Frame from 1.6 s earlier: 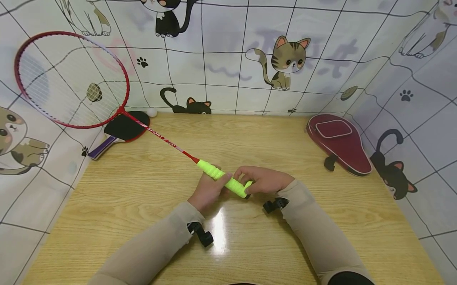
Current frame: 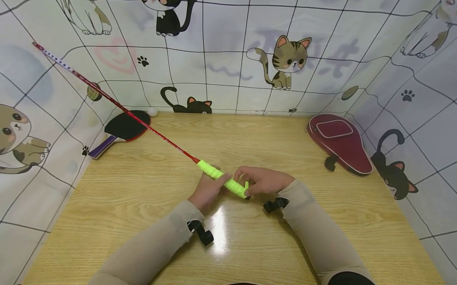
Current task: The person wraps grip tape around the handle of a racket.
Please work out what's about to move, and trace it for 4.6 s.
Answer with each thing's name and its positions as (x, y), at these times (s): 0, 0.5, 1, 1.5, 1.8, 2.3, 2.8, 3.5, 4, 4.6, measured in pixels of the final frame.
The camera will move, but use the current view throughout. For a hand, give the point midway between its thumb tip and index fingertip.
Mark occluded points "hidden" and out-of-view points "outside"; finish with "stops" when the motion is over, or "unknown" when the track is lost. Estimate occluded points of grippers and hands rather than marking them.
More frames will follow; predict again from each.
red badminton racket: (139, 121) (141, 123) (141, 124) (141, 124) (141, 125) (140, 125) (142, 126) (143, 127) (149, 127) (159, 123)
neon yellow grip tape: (232, 184) (232, 186) (232, 186) (233, 186) (233, 186) (234, 189) (237, 191) (240, 190) (244, 183) (253, 178)
left hand: (230, 174) (229, 172) (231, 173) (232, 173) (231, 173) (232, 175) (236, 178) (239, 176) (244, 173) (253, 168)
right hand: (242, 189) (243, 188) (243, 189) (245, 189) (245, 188) (246, 190) (246, 194) (248, 191) (250, 186) (258, 181)

